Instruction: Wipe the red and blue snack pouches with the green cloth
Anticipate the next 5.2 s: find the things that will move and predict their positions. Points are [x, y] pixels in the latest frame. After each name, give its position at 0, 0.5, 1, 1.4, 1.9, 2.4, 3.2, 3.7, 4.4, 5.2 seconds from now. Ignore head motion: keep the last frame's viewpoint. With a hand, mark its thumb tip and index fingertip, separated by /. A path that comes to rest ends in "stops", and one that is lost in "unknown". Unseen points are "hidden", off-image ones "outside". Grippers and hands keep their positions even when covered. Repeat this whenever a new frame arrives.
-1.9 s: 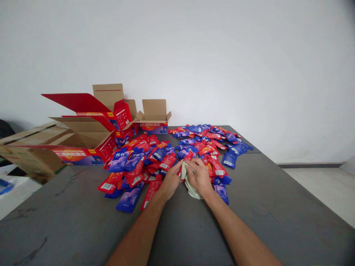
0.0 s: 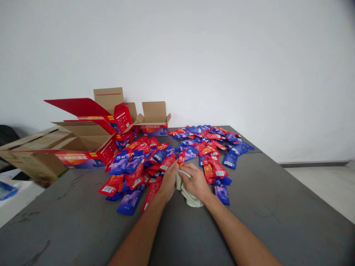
pale green cloth: [189, 194] [191, 191] [198, 189] [199, 189] [195, 186] [191, 188] [190, 190] [190, 192] [187, 190] [188, 195]
red snack pouch: [181, 161] [165, 163] hidden hidden hidden hidden hidden hidden hidden hidden
blue snack pouch: [189, 153] [189, 153] [195, 153] [198, 151] [195, 162] [186, 165] [182, 165] [178, 167] [179, 164] [179, 163]
left hand: [179, 164]/[181, 162] [164, 167]/[163, 159] [184, 158]/[188, 154] [188, 159]/[190, 155] [190, 173]/[189, 161] [185, 180]/[190, 163] [183, 182]/[188, 163] [180, 172]/[183, 163] [177, 163]/[178, 159] [179, 165]/[179, 157]
right hand: [182, 173]/[176, 170] [187, 171]/[183, 168] [196, 168]/[195, 167] [198, 169]/[196, 170] [194, 166]/[190, 161] [188, 168]/[183, 164] [187, 171]/[181, 167] [185, 173]/[179, 170] [183, 171]/[180, 166] [181, 175]/[175, 173]

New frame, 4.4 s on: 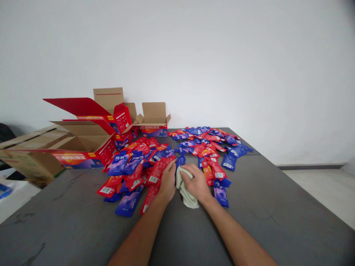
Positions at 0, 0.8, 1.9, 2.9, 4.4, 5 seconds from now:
pale green cloth: [187, 191] [188, 197] [206, 200] [198, 187] [189, 187] [189, 185]
blue snack pouch: [221, 195] [221, 195] hidden [185, 170] [182, 167] [179, 163]
left hand: [177, 164]/[177, 160] [179, 167]/[179, 159] [192, 177]/[194, 172] [193, 179]/[193, 172] [185, 179]/[184, 161] [181, 173]/[176, 157]
right hand: [183, 172]/[180, 168] [181, 177]/[175, 174] [203, 175]/[200, 171] [193, 166]/[191, 163] [187, 169]/[183, 165] [190, 167]/[188, 163]

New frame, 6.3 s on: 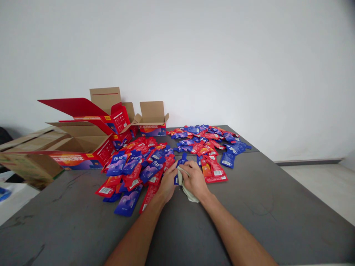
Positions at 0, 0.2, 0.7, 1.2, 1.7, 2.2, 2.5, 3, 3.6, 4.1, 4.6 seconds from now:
pale green cloth: [187, 190] [192, 183] [186, 192] [185, 193] [190, 191] [201, 186] [205, 185] [195, 185] [187, 184] [189, 191] [193, 181]
blue snack pouch: [180, 167] [183, 175] [179, 162] [174, 159] [163, 157] hidden hidden hidden hidden hidden hidden
red snack pouch: hidden hidden [205, 169] [205, 169] [205, 169] [206, 162] [207, 162] [182, 165] [176, 160] [178, 163] [183, 175]
left hand: [180, 169]/[179, 160] [184, 170]/[185, 161] [178, 168]/[178, 158] [175, 167]/[174, 154] [166, 164]/[164, 152] [175, 167]/[177, 160] [186, 173]/[191, 168] [184, 169]/[188, 165] [180, 165]/[179, 162] [181, 170]/[180, 164] [185, 182]/[191, 166]
right hand: [184, 170]/[179, 165] [193, 163]/[189, 158] [181, 172]/[175, 170] [180, 172]/[175, 168] [186, 171]/[183, 164] [199, 167]/[200, 166] [205, 167]/[206, 165] [195, 166]/[194, 165] [187, 166]/[185, 164] [183, 172]/[180, 169] [193, 162]/[190, 158]

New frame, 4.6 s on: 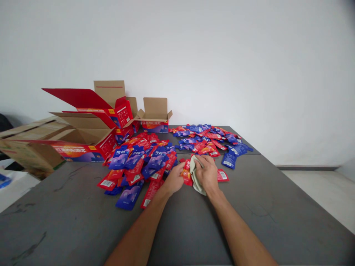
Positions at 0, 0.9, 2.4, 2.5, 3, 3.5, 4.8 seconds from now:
pale green cloth: [196, 180] [193, 184] [190, 187] [190, 191] [196, 191] [197, 194] [190, 191]
red snack pouch: [187, 173] [180, 162] [185, 163] [185, 159] [166, 156] [149, 162] [149, 162]
left hand: [188, 180]/[195, 164] [181, 169]/[180, 157] [184, 163]/[184, 157] [182, 162]/[183, 155] [169, 160]/[168, 151] [171, 163]/[176, 159] [182, 163]/[181, 155]
right hand: [197, 161]/[194, 157] [193, 165]/[190, 161] [189, 166]/[183, 163] [185, 170]/[179, 169] [192, 171]/[189, 165] [191, 175]/[190, 170] [184, 171]/[181, 166]

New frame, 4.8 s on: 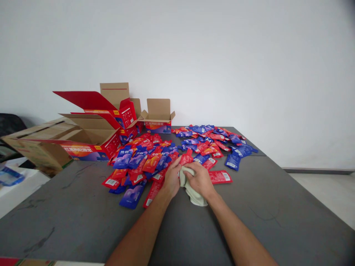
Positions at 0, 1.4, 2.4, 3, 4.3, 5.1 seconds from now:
pale green cloth: [192, 191] [192, 185] [191, 191] [192, 189] [201, 189] [207, 197]
red snack pouch: [185, 160] [183, 159] [185, 162] [187, 163] [160, 156] [157, 161]
red snack pouch: [209, 163] [209, 163] [209, 163] [209, 163] [210, 163] [192, 167]
right hand: [186, 171]/[183, 166] [192, 166]/[192, 162] [185, 171]/[181, 168] [189, 169]/[185, 164] [201, 170]/[200, 167] [198, 179]/[193, 177]

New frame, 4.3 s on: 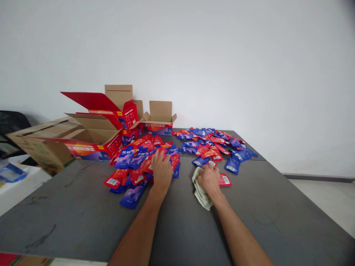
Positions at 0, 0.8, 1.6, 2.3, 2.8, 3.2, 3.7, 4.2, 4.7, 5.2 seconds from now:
pale green cloth: [201, 191] [207, 199] [210, 198] [206, 195] [207, 193] [205, 193] [207, 193] [207, 200] [218, 198] [214, 200]
red snack pouch: [210, 166] [192, 169] [201, 173] [199, 178] [196, 168] [196, 166] [196, 180] [197, 165] [188, 168] [179, 166]
red snack pouch: [224, 180] [224, 180] [224, 180] [224, 180] [224, 180] [224, 180] [224, 180] [224, 180] [214, 172] [201, 175]
left hand: [171, 162]/[174, 157] [191, 174]/[193, 172] [200, 183]/[203, 167] [201, 184]/[204, 166] [195, 171]/[191, 162] [195, 167]/[195, 165] [197, 167]/[202, 168] [197, 168]/[196, 161] [186, 174]/[190, 170] [181, 171]/[182, 167]
right hand: [201, 173]/[200, 170] [198, 181]/[193, 179] [202, 177]/[200, 173] [202, 174]/[195, 172] [204, 170]/[203, 167] [202, 170]/[201, 169] [202, 171]/[200, 168] [198, 177]/[194, 177] [214, 176]/[215, 170] [203, 180]/[200, 171]

